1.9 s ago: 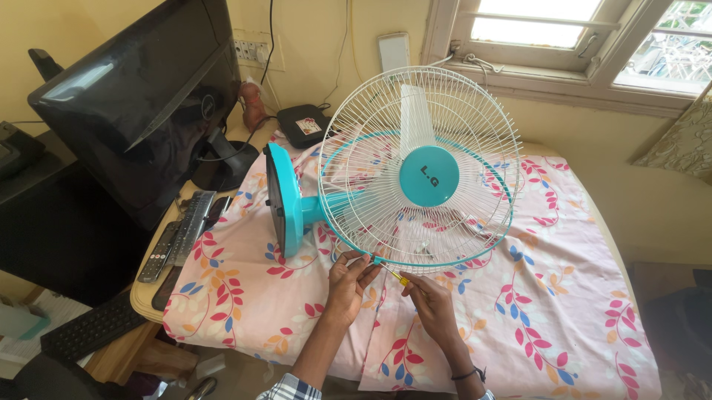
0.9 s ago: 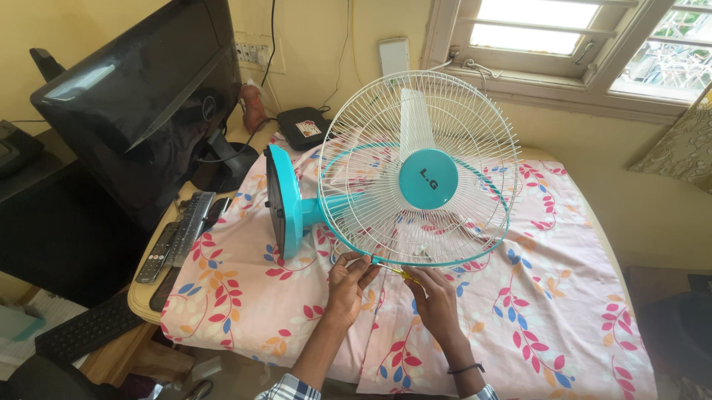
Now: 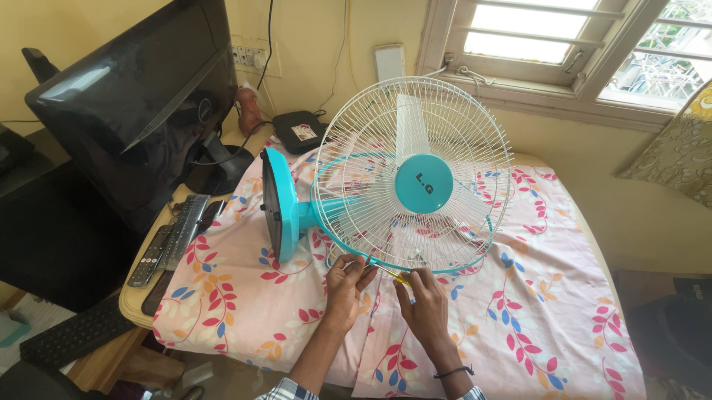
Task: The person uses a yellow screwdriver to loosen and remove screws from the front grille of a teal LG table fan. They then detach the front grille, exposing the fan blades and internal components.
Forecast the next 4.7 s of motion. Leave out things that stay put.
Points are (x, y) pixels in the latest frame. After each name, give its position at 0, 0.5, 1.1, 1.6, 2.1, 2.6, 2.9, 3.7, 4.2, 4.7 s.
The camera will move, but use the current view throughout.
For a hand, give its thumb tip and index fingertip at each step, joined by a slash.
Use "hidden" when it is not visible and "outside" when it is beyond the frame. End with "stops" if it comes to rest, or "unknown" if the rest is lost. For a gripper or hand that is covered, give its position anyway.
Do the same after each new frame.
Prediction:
yellow screwdriver: (399, 279) (400, 281) (405, 296) stops
teal grille retaining ring: (404, 212) (403, 213) (402, 212) (402, 213) (405, 211) (403, 199) (402, 194) stops
left hand: (360, 258)/(359, 258) (353, 259)/(353, 259) (366, 261)/(361, 258) (371, 266)/(370, 261) (389, 259)/(386, 246) (382, 244)/(381, 231) (380, 236)/(380, 224) (383, 228)/(377, 228) stops
right hand: (396, 282)/(404, 275) (396, 284)/(402, 276) (407, 302)/(407, 290) (385, 269)/(383, 256) (404, 261)/(399, 248) (396, 245)/(392, 230) (395, 236)/(390, 224) stops

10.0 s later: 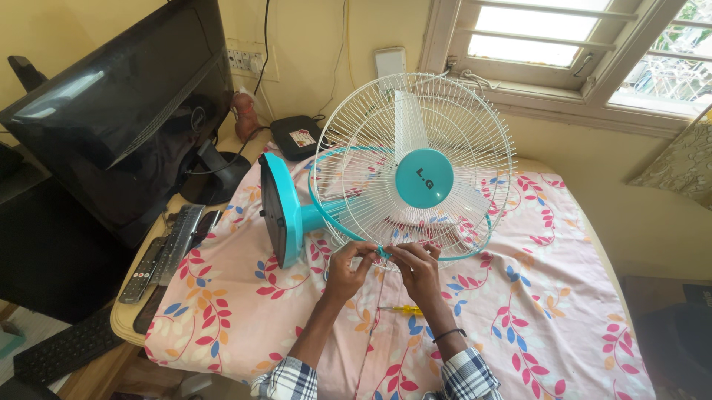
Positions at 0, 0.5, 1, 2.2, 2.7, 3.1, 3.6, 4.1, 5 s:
left hand: (373, 255)/(374, 248) (376, 250)/(369, 244) (377, 253)/(375, 248) (354, 276)/(354, 270) (362, 266)/(364, 248) (368, 260)/(381, 255) (373, 256)/(371, 249) (377, 261)/(377, 255) (380, 265)/(381, 256)
right hand: (392, 258)/(387, 247) (391, 258)/(386, 248) (391, 257)/(387, 246) (392, 257)/(386, 249) (391, 260)/(384, 250) (392, 260)/(393, 259) (393, 262)/(397, 256) (389, 261)/(394, 255) (400, 271)/(403, 265)

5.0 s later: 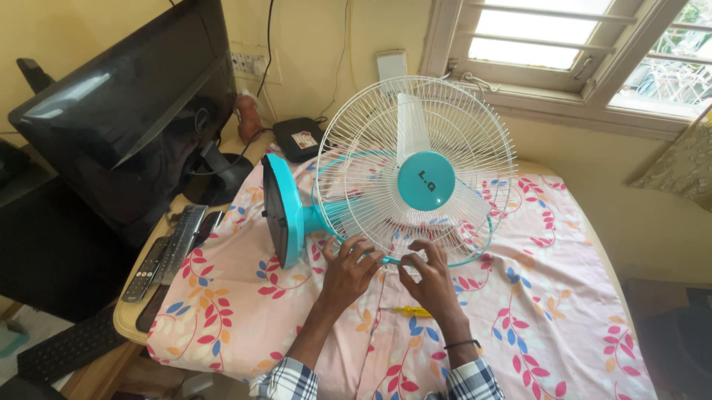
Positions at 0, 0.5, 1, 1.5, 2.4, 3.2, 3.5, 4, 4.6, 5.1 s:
teal grille retaining ring: (403, 208) (406, 208) (406, 211) (404, 223) (410, 181) (414, 180) (417, 169) (419, 190) (419, 189) (414, 196)
small metal screw: (399, 263) (400, 274) (401, 284) stops
left hand: (380, 263)/(381, 254) (381, 264)/(382, 254) (380, 271)/(384, 255) (341, 248)/(320, 229) (329, 225)/(324, 215) (330, 218)/(321, 204) (324, 214)/(319, 201) (316, 218)/(316, 206) stops
right hand: (400, 269)/(403, 263) (398, 291)/(401, 279) (490, 248)/(497, 255) (489, 261)/(493, 251) (498, 218)/(494, 234) (510, 218)/(497, 210) (513, 224)/(499, 218) (521, 242)/(509, 239) stops

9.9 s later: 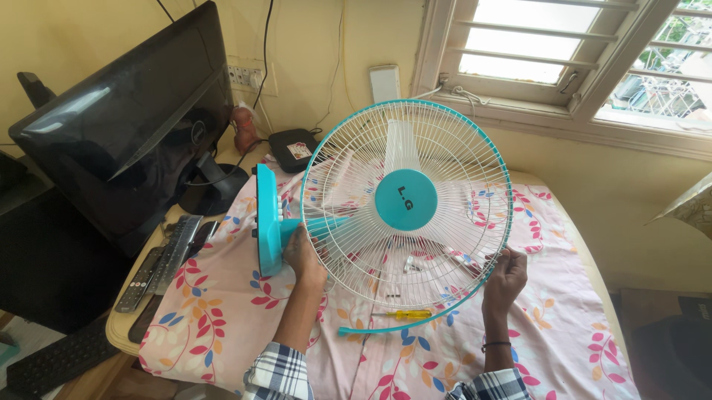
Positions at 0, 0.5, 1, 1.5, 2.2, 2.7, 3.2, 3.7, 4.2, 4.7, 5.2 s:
teal grille retaining ring: (406, 214) (406, 213) (407, 214) (406, 213) (406, 213) (405, 211) (404, 211) (404, 212) (402, 206) (405, 203) (409, 200)
white wire front grille: (406, 201) (405, 201) (405, 203) (405, 202) (404, 199) (405, 196) (404, 196) (403, 196) (402, 192) (402, 185) (408, 179)
teal table fan: (367, 216) (367, 215) (367, 216) (366, 216) (366, 213) (366, 212) (366, 211) (364, 212) (363, 210) (367, 205) (372, 201)
left hand: (301, 225)/(307, 224) (301, 223)/(307, 222) (302, 229)/(307, 227) (302, 229)/(302, 223) (300, 226)/(307, 235) (298, 221)/(307, 230) (299, 222)/(306, 226) (300, 224)/(305, 226) (301, 228)/(302, 230) (311, 238)/(305, 226) (317, 239)/(308, 224)
right hand: (505, 249)/(500, 250) (505, 250)/(501, 243) (506, 250)/(500, 251) (506, 248)/(502, 258) (505, 249)/(497, 255) (501, 250)/(501, 237) (501, 252)/(500, 241) (500, 253)/(500, 242) (494, 251)/(499, 233) (493, 249)/(499, 231) (503, 240)/(501, 221)

